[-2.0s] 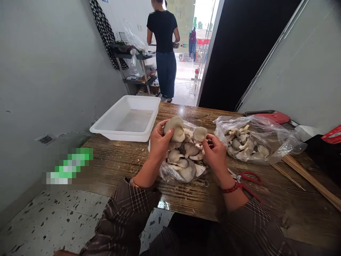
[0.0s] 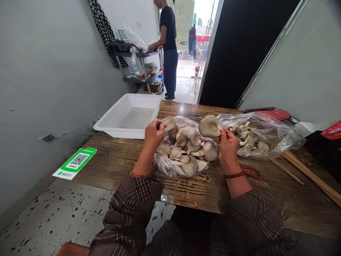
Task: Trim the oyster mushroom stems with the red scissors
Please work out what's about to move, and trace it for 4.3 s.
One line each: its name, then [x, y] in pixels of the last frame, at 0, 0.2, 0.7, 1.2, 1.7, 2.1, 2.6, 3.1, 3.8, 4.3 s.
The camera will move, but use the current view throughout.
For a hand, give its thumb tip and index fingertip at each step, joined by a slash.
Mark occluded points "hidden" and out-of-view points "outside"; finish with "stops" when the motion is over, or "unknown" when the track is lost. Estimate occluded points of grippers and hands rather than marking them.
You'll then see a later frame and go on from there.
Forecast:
red-handled scissors: [250, 174] [250, 174] [250, 174] [250, 174] [250, 174] [250, 174] [248, 183] [247, 182] [247, 186] [249, 186]
large pale oyster mushroom: [209, 127] [209, 127] [202, 130] [202, 130] [196, 132] [186, 140] [179, 175] [184, 181] [171, 161] [176, 172]
left hand: [164, 126]/[164, 127] [164, 133]/[165, 134] [164, 131]/[169, 124] [166, 129]/[170, 128] [181, 129]/[176, 120] [194, 144]/[185, 136] [181, 177]/[176, 166] [184, 186]/[181, 174] [178, 159]/[170, 152] [180, 174]/[175, 165]
right hand: [222, 130]/[220, 129] [220, 130]/[218, 129] [215, 131]/[211, 129] [217, 131]/[212, 129] [212, 130]/[206, 128] [201, 137]/[193, 132] [252, 168]/[243, 161] [252, 183]/[243, 175] [254, 192]/[245, 182] [255, 191]/[245, 181]

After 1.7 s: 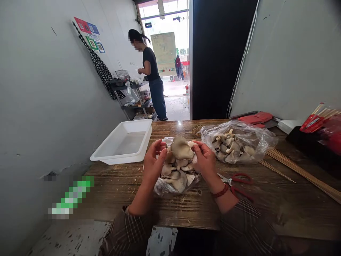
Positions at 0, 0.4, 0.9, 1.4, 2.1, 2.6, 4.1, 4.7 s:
red-handled scissors: [236, 183] [236, 183] [239, 191] [240, 191] [242, 195] [244, 195] [201, 167] [194, 171]
large pale oyster mushroom: [181, 148] [170, 158] [167, 192] [174, 198] [159, 179] [165, 190] [161, 157] [171, 164]
left hand: [166, 148]/[163, 141] [175, 161]/[169, 154] [167, 194]/[165, 184] [173, 203]/[172, 192] [163, 177]/[158, 171] [168, 191]/[164, 184] [165, 156]/[161, 153] [175, 164]/[172, 160]
right hand: [194, 145]/[191, 143] [183, 153]/[177, 149] [239, 175]/[231, 169] [246, 190]/[236, 183] [249, 201]/[241, 191] [251, 199]/[241, 190] [193, 177]/[189, 159] [187, 181]/[186, 163]

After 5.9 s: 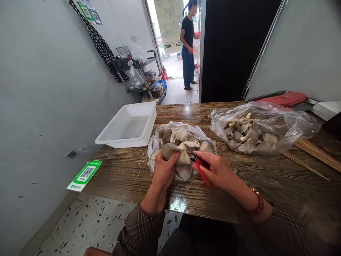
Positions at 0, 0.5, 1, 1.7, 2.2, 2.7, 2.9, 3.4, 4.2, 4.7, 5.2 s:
red-handled scissors: [198, 162] [199, 162] [197, 163] [199, 162] [218, 147] [227, 139] [236, 135] [227, 139] [226, 141] [282, 130] [264, 127]
large pale oyster mushroom: [175, 152] [175, 152] [174, 151] [176, 153] [191, 153] [216, 134] [226, 129] [214, 135] [214, 132] [246, 114] hidden
left hand: [181, 152]/[176, 149] [182, 152]/[177, 148] [181, 152]/[175, 149] [184, 155]/[178, 150] [196, 160]/[190, 145] [225, 137]/[215, 123] [229, 134]/[219, 127] [220, 143]/[216, 140] [222, 139]/[211, 131] [249, 118]/[236, 116] [259, 110]/[248, 105]
right hand: [193, 166]/[189, 156] [191, 165]/[190, 156] [191, 167]/[191, 164] [192, 166]/[199, 171] [207, 155]/[209, 135] [217, 142]/[219, 127] [225, 133]/[232, 122] [218, 142]/[224, 126] [219, 139]/[226, 125] [274, 124]/[273, 119] [256, 123]/[259, 115]

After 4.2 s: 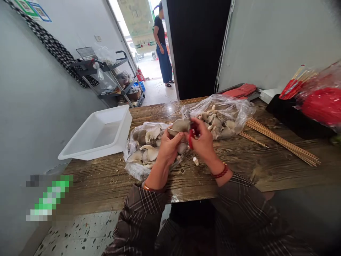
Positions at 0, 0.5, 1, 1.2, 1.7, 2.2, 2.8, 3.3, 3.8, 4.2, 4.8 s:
red-handled scissors: [191, 134] [227, 117] [215, 117] [218, 118] [207, 124] [204, 126] [196, 129] [179, 149] [177, 151] [176, 151] [176, 154]
large pale oyster mushroom: [180, 127] [201, 108] hidden hidden hidden hidden hidden hidden hidden hidden hidden
broad gray oyster mushroom: hidden hidden hidden hidden hidden [171, 140] [168, 126] [148, 135] [153, 141] [151, 143] [154, 145]
left hand: [185, 133]/[178, 127] [202, 111]/[195, 111] [213, 104]/[206, 100] [190, 107]/[187, 107] [175, 151]/[179, 148] [173, 145]/[176, 141] [172, 131]/[168, 129] [161, 137]/[154, 134] [165, 145]/[159, 140] [163, 146]/[158, 141] [165, 149]/[159, 142]
right hand: [185, 133]/[189, 120] [220, 113]/[221, 110] [207, 115]/[211, 108] [210, 115]/[210, 111] [198, 122]/[200, 119] [194, 122]/[197, 120] [186, 129]/[188, 123] [171, 154]/[169, 150] [172, 145]/[166, 151] [168, 151]/[166, 155] [166, 153]/[173, 164]

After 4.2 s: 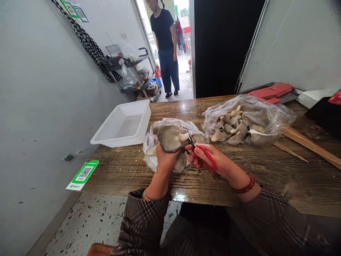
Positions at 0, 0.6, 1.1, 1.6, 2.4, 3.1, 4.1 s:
red-handled scissors: [197, 149] [197, 153] [201, 154] [203, 150] [206, 143] [203, 145] [211, 141]
broad gray oyster mushroom: [171, 138] [174, 140] [176, 141] [173, 137] [195, 142] [195, 143] [195, 139]
left hand: [183, 142]/[177, 137] [184, 145]/[178, 138] [187, 147]/[182, 139] [186, 144]/[180, 138] [200, 152]/[197, 143] [194, 149]/[193, 151] [199, 142]/[195, 136]
right hand: [191, 148]/[185, 152] [189, 150]/[193, 162] [193, 148]/[191, 159] [195, 145]/[192, 150] [201, 146]/[203, 132] [200, 149]/[200, 135] [203, 140]/[208, 128]

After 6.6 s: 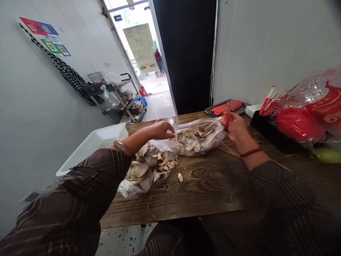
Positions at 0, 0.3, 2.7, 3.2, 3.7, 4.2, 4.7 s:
red-handled scissors: [228, 117] [230, 119] hidden [178, 151] [169, 161] [170, 172] [168, 177]
curved oyster mushroom: hidden hidden [124, 179] [139, 170] [143, 163] [143, 176] [146, 181]
clear plastic bag of mushrooms: [195, 138] [197, 139] [209, 142] stops
left hand: [173, 135]/[174, 134] [181, 134]/[179, 125] [175, 182]/[181, 180] [140, 171]/[138, 172] [145, 170]/[148, 162] [139, 171]/[148, 171] [143, 174]/[152, 177]

